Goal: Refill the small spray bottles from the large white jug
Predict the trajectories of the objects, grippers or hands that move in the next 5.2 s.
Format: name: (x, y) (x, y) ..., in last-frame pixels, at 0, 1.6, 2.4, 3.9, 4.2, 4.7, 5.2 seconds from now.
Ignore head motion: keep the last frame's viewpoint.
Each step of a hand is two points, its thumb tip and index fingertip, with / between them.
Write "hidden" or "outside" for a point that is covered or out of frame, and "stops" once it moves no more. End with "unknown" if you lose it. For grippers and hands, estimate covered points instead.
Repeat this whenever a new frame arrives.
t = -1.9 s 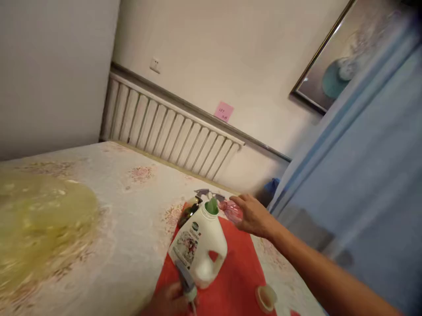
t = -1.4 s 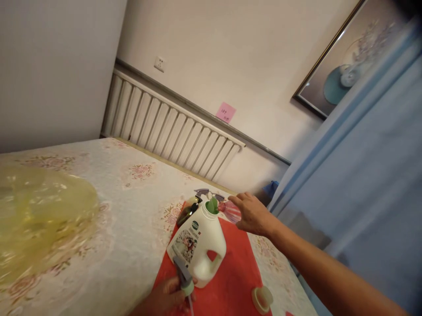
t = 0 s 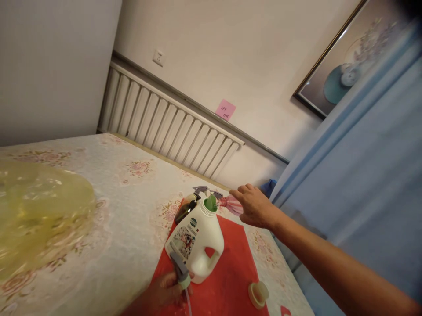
pink translucent spray bottle: (233, 205) (228, 202) (224, 201) (255, 289) (269, 315) outside outside
grey trigger spray head with tube: (181, 270) (180, 271) (179, 270) (229, 237) (260, 255) (281, 290) (271, 288)
left hand: (185, 283)/(192, 278) (184, 282)/(190, 278) (183, 282)/(192, 278) (226, 242)/(222, 231) (254, 261)/(243, 247) (260, 297)/(255, 280) (256, 303)/(254, 292)
right hand: (246, 212)/(231, 195) (240, 207)/(226, 192) (235, 205)/(223, 192) (245, 310)/(239, 264) outside/(245, 276) outside/(247, 277) outside/(240, 281)

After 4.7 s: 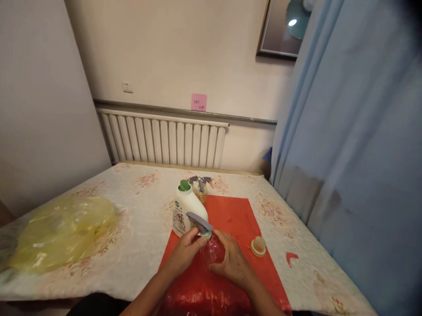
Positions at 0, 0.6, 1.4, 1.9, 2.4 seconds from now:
pink translucent spray bottle: (214, 251) (215, 255) (215, 217) (215, 206) (216, 207)
grey trigger spray head with tube: (201, 225) (209, 229) (214, 200) (216, 192) (217, 192)
left hand: (208, 237)/(212, 229) (212, 243)/(216, 238) unknown

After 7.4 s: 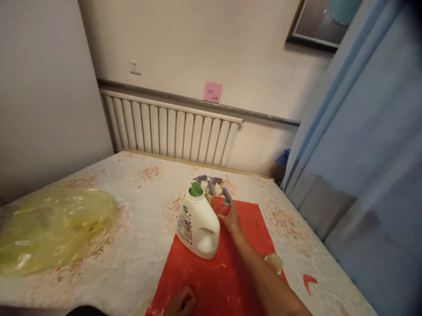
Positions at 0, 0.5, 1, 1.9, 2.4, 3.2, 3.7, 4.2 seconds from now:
pink translucent spray bottle: (224, 212) (224, 213) (237, 214) (235, 305) outside outside (179, 268) (161, 237)
grey trigger spray head with tube: (228, 197) (228, 198) (245, 196) (249, 266) (257, 293) (271, 238) (230, 227) hidden
right hand: (220, 213)/(228, 203) (220, 211)/(226, 205) (235, 209)/(241, 204) (236, 305)/(234, 273) (242, 299)/(242, 277) (266, 245)/(264, 237) (232, 227)/(231, 227) unknown

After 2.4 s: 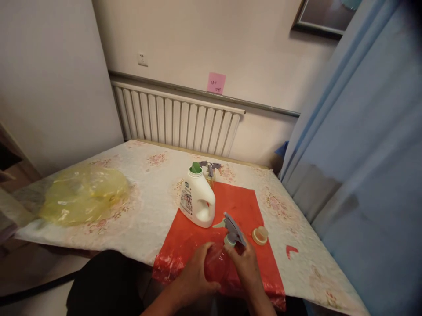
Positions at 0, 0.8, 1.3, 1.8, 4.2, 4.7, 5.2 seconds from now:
pink translucent spray bottle: (217, 263) (196, 257) (179, 220) (166, 198) hidden hidden hidden
grey trigger spray head with tube: (233, 231) (249, 200) (224, 201) hidden hidden hidden hidden
left hand: (217, 287)/(214, 245) (195, 276)/(194, 241) (184, 234)/(182, 207) (167, 208)/(177, 192) unknown
right hand: (225, 243)/(228, 232) (248, 210)/(249, 206) (226, 204)/(225, 204) unknown

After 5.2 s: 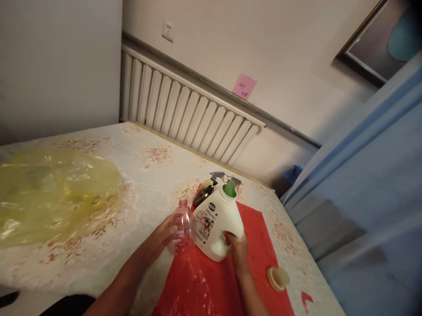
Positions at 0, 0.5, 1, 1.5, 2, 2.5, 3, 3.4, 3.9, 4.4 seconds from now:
pink translucent spray bottle: hidden (173, 217) (163, 210) (157, 207) (195, 236) (203, 245) (203, 248) (203, 250) (205, 253) (205, 256)
large white jug with green spout: (217, 222) (216, 222) (209, 217) (222, 194) (261, 234) (278, 287) (274, 300) (276, 302) stops
right hand: (227, 232)/(228, 235) (226, 232)/(228, 237) (221, 223)/(224, 226) (235, 203)/(237, 207) (280, 238)/(287, 243) (301, 282)/(298, 276) (299, 301)/(303, 296) (298, 301)/(303, 297) (296, 301)/(300, 297) (294, 298)/(295, 294)

